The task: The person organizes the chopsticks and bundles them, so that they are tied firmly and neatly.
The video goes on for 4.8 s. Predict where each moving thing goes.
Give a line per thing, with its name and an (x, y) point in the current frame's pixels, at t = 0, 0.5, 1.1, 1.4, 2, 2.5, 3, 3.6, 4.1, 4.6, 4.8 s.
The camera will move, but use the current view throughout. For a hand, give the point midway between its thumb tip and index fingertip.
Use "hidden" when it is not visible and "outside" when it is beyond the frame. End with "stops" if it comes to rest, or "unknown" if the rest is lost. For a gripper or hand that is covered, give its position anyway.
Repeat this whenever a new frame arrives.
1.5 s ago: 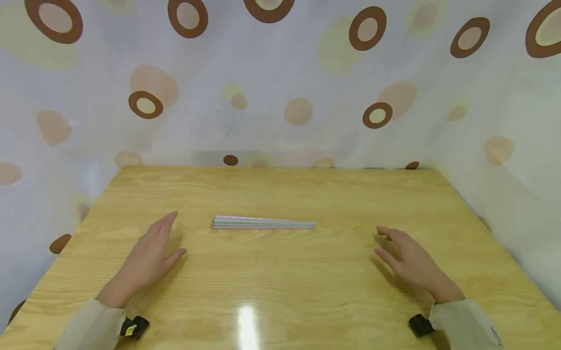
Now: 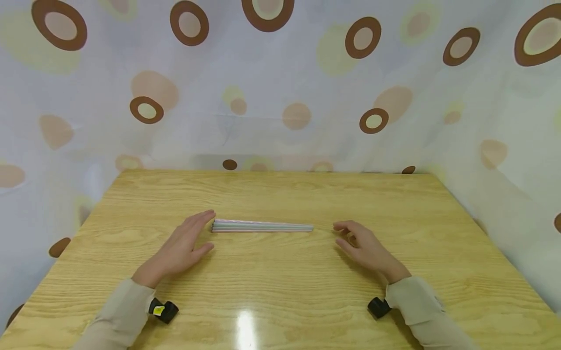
left hand: (223, 226) (225, 225) (231, 221) (234, 223) (235, 221) (236, 223) (237, 229) stops
right hand: (339, 230) (334, 230) (326, 228) (319, 227) (308, 224) (308, 223) (308, 225) (307, 227) stops

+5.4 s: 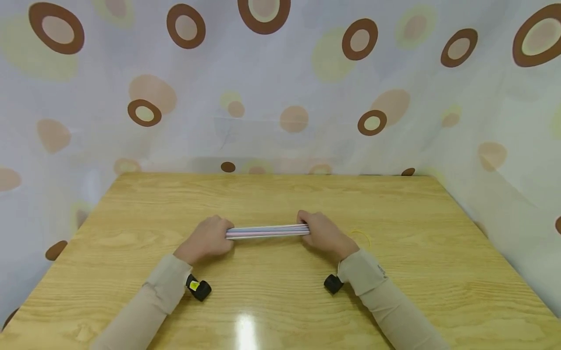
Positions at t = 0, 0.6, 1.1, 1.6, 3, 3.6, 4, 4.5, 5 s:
left hand: (235, 239) (245, 240) (250, 238) (253, 240) stops
right hand: (306, 228) (301, 224) (312, 210) (315, 208) (308, 208) (337, 198) (361, 215) (363, 226) (370, 231)

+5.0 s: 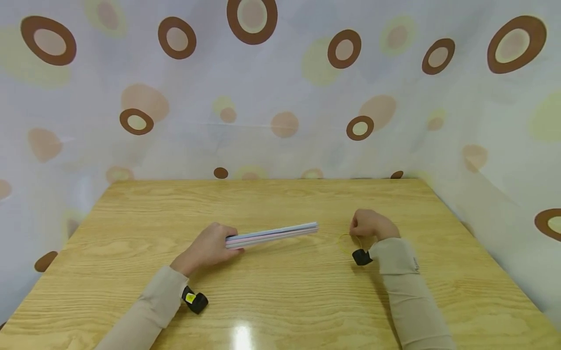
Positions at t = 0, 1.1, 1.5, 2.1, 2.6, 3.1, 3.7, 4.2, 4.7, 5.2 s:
bundle of pastel chopsticks: (264, 235) (262, 233) (261, 230) (261, 229) (262, 231) (262, 230) (263, 225) (260, 218) (255, 214) (256, 211)
yellow rubber band: (352, 240) (326, 205) (322, 207) (316, 208) (303, 219) (300, 219) (298, 221) (293, 215) (287, 215) (279, 218)
left hand: (248, 246) (245, 245) (245, 243) (246, 243) (247, 244) (249, 244) (251, 242) (248, 236) (246, 236) (252, 235)
right hand: (360, 233) (328, 200) (326, 206) (314, 205) (302, 215) (298, 214) (296, 212) (297, 209) (290, 223) (280, 215)

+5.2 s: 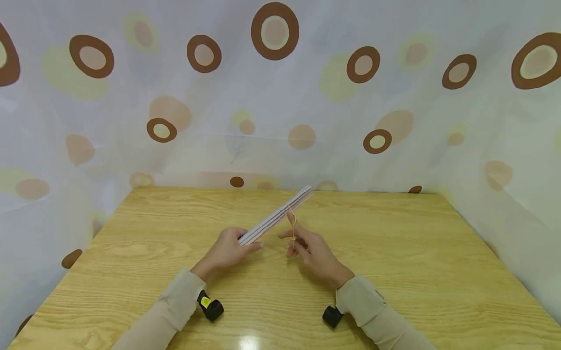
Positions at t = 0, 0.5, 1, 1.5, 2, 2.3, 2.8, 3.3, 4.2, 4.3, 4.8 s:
bundle of pastel chopsticks: (271, 219) (274, 218) (280, 225) (282, 230) stops
yellow rubber band: (294, 227) (307, 226) (318, 230) (328, 231) (334, 230) (334, 230) (329, 232) (319, 231) (309, 232) stops
right hand: (295, 225) (307, 216) (326, 208) (334, 210) (333, 211) (330, 213) (323, 223) (317, 230) (322, 229) (322, 229) (314, 227)

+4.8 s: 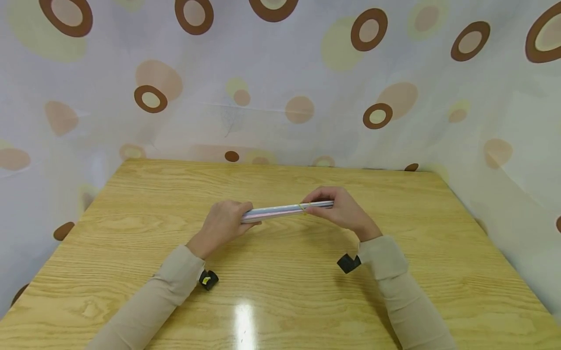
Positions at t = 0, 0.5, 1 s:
bundle of pastel chopsticks: (280, 211) (282, 203) (280, 199)
yellow rubber band: (303, 208) (303, 199) (299, 195)
right hand: (310, 206) (314, 193) (316, 190)

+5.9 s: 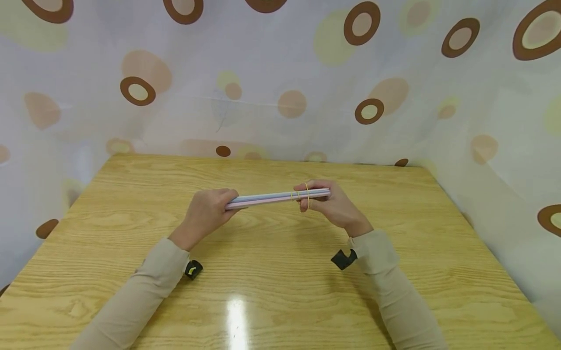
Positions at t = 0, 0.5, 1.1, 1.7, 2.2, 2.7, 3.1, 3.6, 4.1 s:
bundle of pastel chopsticks: (270, 198) (270, 200) (268, 203) (267, 208) (267, 210) (269, 206) (268, 205) (267, 212) (266, 215)
yellow rubber band: (302, 196) (296, 198) (296, 201) (296, 207) (297, 209) (295, 204) (296, 202) (296, 209) (295, 213)
left hand: (246, 204) (246, 206) (248, 208) (250, 213) (251, 215) (249, 214) (250, 214) (254, 218) (256, 219)
right hand: (303, 197) (306, 197) (302, 200) (296, 209) (294, 212) (301, 204) (301, 203) (293, 211) (289, 215)

